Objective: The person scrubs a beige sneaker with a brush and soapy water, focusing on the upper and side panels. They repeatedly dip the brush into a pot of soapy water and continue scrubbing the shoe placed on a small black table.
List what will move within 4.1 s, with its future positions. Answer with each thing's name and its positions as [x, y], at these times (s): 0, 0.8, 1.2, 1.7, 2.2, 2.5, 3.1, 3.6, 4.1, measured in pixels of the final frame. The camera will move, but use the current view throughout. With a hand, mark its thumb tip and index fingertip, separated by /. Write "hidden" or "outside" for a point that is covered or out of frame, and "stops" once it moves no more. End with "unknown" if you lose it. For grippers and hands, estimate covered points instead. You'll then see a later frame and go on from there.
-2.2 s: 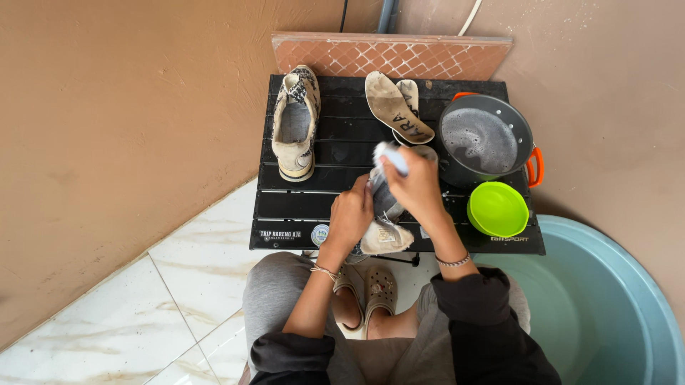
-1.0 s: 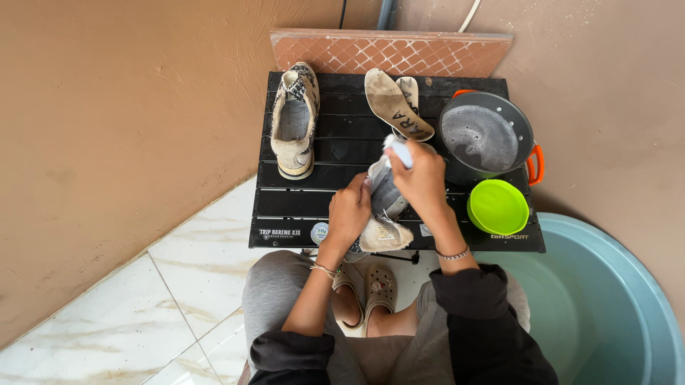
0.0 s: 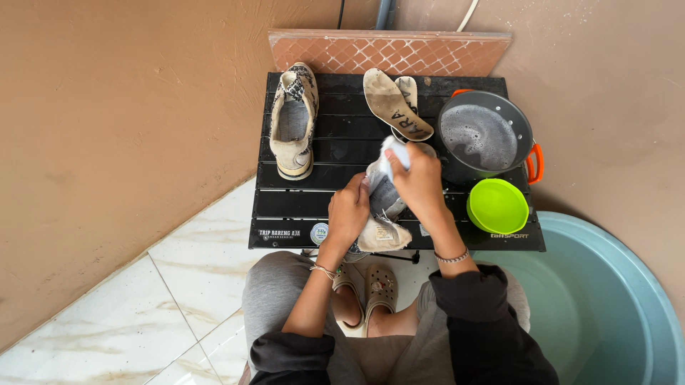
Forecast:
beige patterned sneaker: [383, 204] [390, 199] [392, 204] [386, 205] [367, 196] stops
pale blue scrub brush: [395, 156] [418, 153] [400, 163] [394, 171] [409, 166] [400, 180] [392, 189] [394, 182] [387, 179]
left hand: [364, 183]/[369, 176] [371, 183]/[374, 175] [373, 192]/[373, 179] [369, 187]/[368, 172] [374, 187]/[374, 166] [373, 185]/[372, 164] [377, 184]/[377, 167] [371, 183]/[373, 167] [369, 177]/[370, 161]
right hand: [387, 151]/[400, 162] [414, 144]/[431, 162] [396, 155]/[412, 166] [390, 163]/[400, 180] [415, 157]/[417, 170] [414, 163]/[406, 167] [399, 170]/[390, 173] [406, 162]/[404, 170] [401, 164]/[403, 174]

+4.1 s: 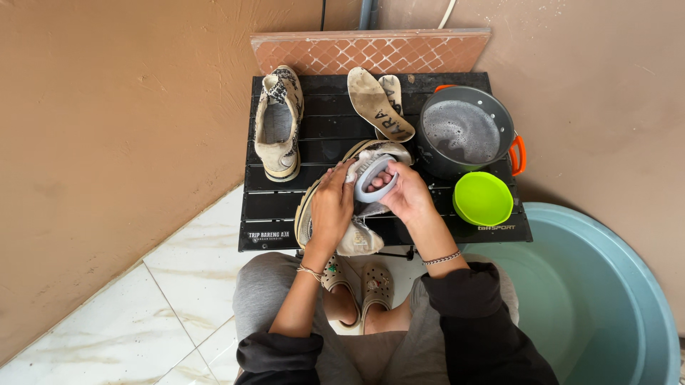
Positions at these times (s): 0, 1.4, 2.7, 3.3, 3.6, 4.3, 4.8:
pale blue scrub brush: [374, 178] [377, 183] [410, 156] [394, 175] [395, 162] [387, 166] [401, 156]
left hand: [353, 176]/[354, 161] [359, 184]/[361, 165] [368, 185]/[367, 167] [368, 185]/[366, 166] [362, 184]/[361, 166] [362, 184]/[358, 165] [365, 187]/[363, 169]
right hand: [387, 162]/[389, 172] [382, 161]/[387, 170] [423, 144]/[420, 149] [399, 153]/[402, 161] [408, 151]/[407, 155] [399, 149]/[400, 161] [397, 147]/[405, 160]

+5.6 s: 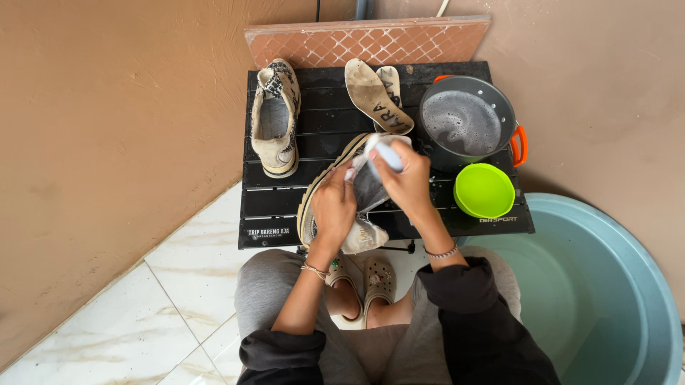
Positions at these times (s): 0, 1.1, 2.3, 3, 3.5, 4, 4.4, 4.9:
pale blue scrub brush: [383, 154] [382, 176] [363, 198] [364, 185] [372, 168] [371, 168] [366, 177] [391, 175]
right hand: [372, 154]/[386, 166] [361, 201]/[363, 192] [357, 213]/[358, 211] [357, 190]/[363, 192] [372, 165]/[374, 166] [361, 169]/[367, 167] [359, 183]/[361, 186] [383, 184]/[383, 187]

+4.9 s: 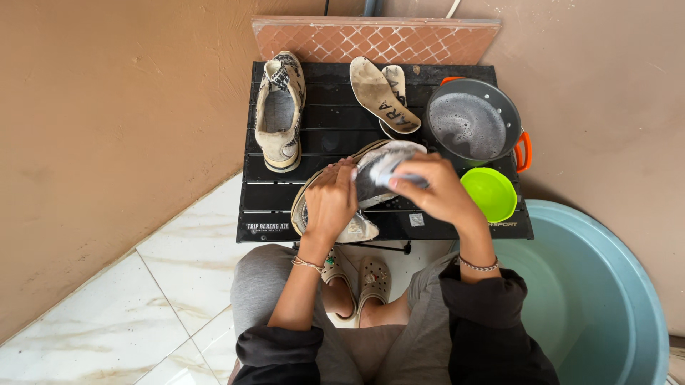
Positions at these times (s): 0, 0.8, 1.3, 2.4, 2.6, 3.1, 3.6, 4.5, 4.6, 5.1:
pale blue scrub brush: [397, 173] [367, 190] [423, 158] [402, 174] [438, 157] [438, 155] [445, 169] [388, 196] stops
left hand: [357, 171]/[356, 168] [361, 176]/[361, 171] [370, 190]/[368, 177] [380, 191]/[382, 190] [382, 192]/[384, 191] [382, 193]/[379, 184] [357, 179]/[355, 175] [369, 184]/[364, 178] stops
right hand: [389, 183]/[389, 186] [358, 196]/[362, 201] [421, 148]/[423, 159] [394, 170]/[400, 176] [430, 151]/[435, 157] [432, 149]/[441, 155] [442, 161]/[446, 171] [382, 195]/[380, 196] [388, 196]/[382, 197] [384, 207]/[374, 203]

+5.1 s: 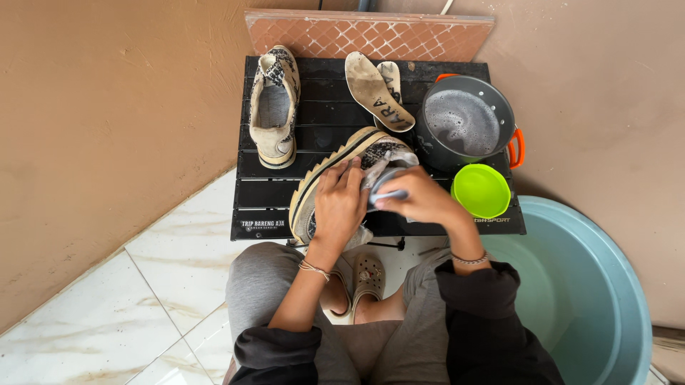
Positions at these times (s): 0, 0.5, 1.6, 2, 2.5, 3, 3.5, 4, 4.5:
beige patterned sneaker: [352, 185] [349, 185] [351, 189] [351, 188] [358, 178] [360, 169] stops
pale blue scrub brush: [386, 192] [375, 179] [375, 198] [375, 196] [406, 166] [380, 178] [353, 199] [356, 191] [363, 207]
left hand: [366, 184]/[359, 176] [358, 181]/[354, 173] [363, 186]/[359, 177] [364, 184]/[359, 176] [349, 157]/[347, 158] [345, 181]/[323, 174] [336, 206]/[341, 184] [337, 203]/[338, 183] [340, 200]/[341, 181]
right hand: [380, 204]/[370, 200] [369, 193]/[371, 192] [370, 211]/[371, 214] [365, 208]/[369, 215] [403, 169]/[405, 177] [381, 184]/[381, 187] [351, 198]/[347, 201] [351, 193]/[355, 199] [355, 203]/[356, 210]

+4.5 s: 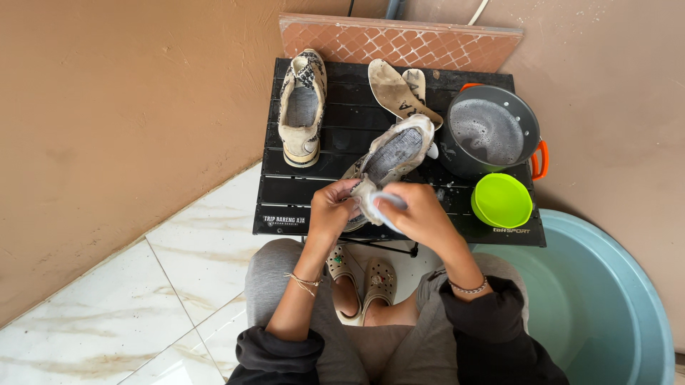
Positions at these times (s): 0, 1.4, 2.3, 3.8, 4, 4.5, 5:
beige patterned sneaker: [384, 170] [382, 169] [383, 171] [384, 168] [384, 168] [381, 170] [368, 192]
pale blue scrub brush: [385, 206] [392, 194] [388, 201] [372, 195] [383, 188] [440, 168] [465, 163]
left hand: [362, 200]/[363, 182] [352, 196]/[353, 180] [353, 200]/[346, 201] [360, 208]/[364, 188] [361, 205]/[362, 186] [346, 190]/[352, 166] [368, 218]/[371, 206]
right hand: [378, 203]/[378, 210] [388, 190]/[387, 192] [381, 188]/[384, 191] [363, 192]/[370, 204] [374, 186]/[387, 198] [442, 162]/[441, 158] [458, 162]/[461, 161]

